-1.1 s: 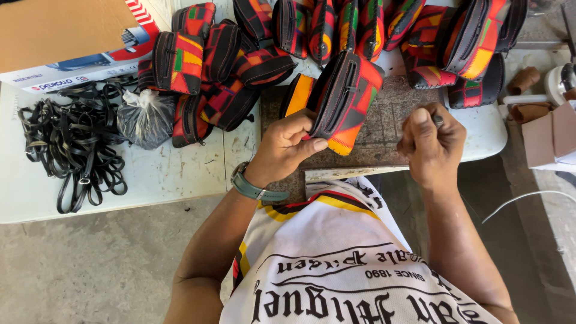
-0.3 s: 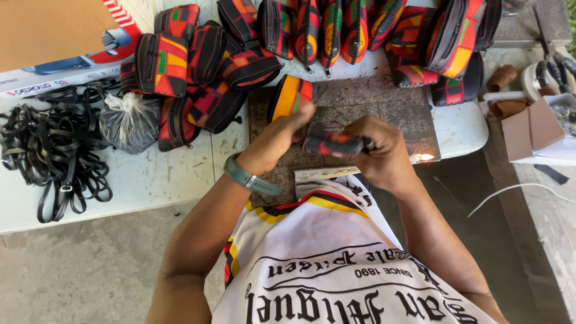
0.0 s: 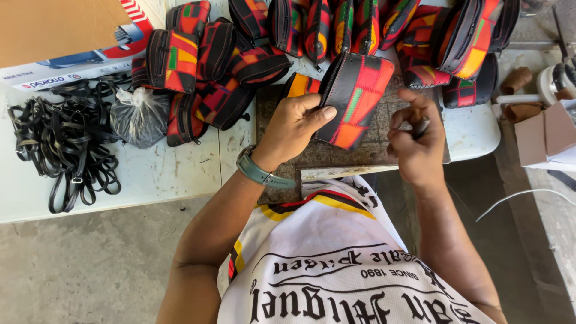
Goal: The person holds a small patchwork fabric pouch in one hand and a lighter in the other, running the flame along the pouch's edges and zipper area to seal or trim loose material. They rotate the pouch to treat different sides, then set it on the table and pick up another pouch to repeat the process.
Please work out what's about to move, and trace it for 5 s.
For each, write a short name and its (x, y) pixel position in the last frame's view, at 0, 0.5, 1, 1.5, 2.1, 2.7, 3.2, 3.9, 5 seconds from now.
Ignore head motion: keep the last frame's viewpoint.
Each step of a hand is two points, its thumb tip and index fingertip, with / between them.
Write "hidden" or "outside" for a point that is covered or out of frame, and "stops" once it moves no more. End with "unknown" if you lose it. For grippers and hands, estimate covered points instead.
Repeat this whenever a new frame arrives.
patchwork pouch with black zipper: (354, 99) (356, 113) (330, 113) (335, 127) (337, 125) (354, 206) (399, 210) (413, 209) (409, 63)
small dark lighter: (420, 128) (393, 135) (382, 134) (393, 134) (386, 138) (399, 190) (437, 206) (445, 199) (456, 60)
left hand: (335, 110)/(319, 123) (335, 131)/(346, 116) (322, 101)/(335, 94) (329, 175)/(341, 160) (314, 127)/(322, 109) (364, 169)/(364, 175) (414, 179)/(419, 183) (418, 183)/(423, 180) (371, 72)/(370, 51)
right hand: (385, 131)/(397, 98) (359, 142)/(367, 110) (359, 133)/(356, 121) (368, 139)/(368, 104) (355, 141)/(362, 107) (375, 197)/(375, 174) (424, 201)/(414, 193) (432, 194)/(419, 188) (441, 61)/(448, 37)

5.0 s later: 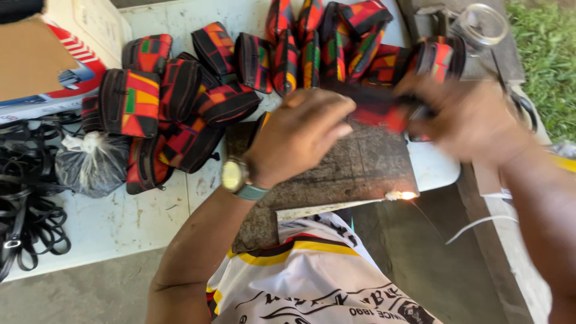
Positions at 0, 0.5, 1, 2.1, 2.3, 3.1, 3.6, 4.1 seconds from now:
patchwork pouch with black zipper: (376, 106) (395, 68) (413, 31) stops
small dark lighter: (420, 112) hidden hidden (383, 99) (401, 100) (380, 88) (340, 152) (353, 135)
dark patchwork pouch with black zipper: (255, 63) (255, 63) (254, 43) (336, 135) (365, 132) (373, 161) stops
patchwork pouch with orange zipper panel: (334, 59) (334, 59) (334, 59) (334, 59) (335, 65) (299, 69) (290, 166) (305, 153)
left hand: (344, 130)/(342, 111) (199, 68)/(189, 62) (243, 64)/(235, 60) (304, 119)/(292, 112) (343, 69)/(333, 40) (293, 96)/(265, 33) (289, 136)/(266, 95) (287, 148)/(297, 139)

